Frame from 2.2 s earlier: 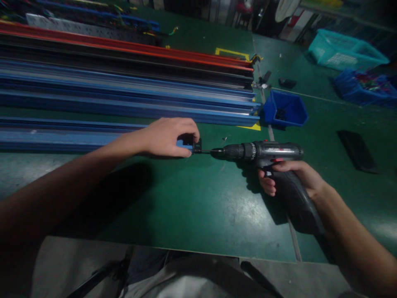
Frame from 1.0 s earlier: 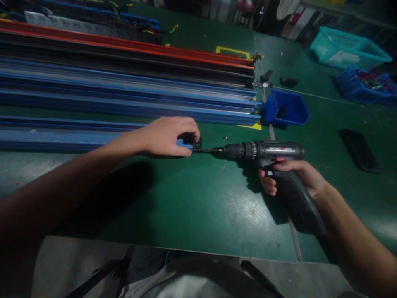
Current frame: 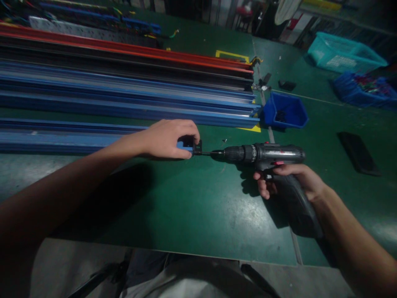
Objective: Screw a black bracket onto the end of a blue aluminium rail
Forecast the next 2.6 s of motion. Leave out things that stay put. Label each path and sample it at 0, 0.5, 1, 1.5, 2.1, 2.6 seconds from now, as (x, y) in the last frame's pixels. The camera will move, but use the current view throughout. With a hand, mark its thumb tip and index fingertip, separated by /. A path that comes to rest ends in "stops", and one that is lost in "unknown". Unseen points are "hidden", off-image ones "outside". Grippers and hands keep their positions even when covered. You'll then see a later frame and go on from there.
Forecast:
right hand: (276, 171)/(257, 176) (276, 172)/(263, 178) (276, 172)/(256, 177) (276, 173)/(264, 180) stops

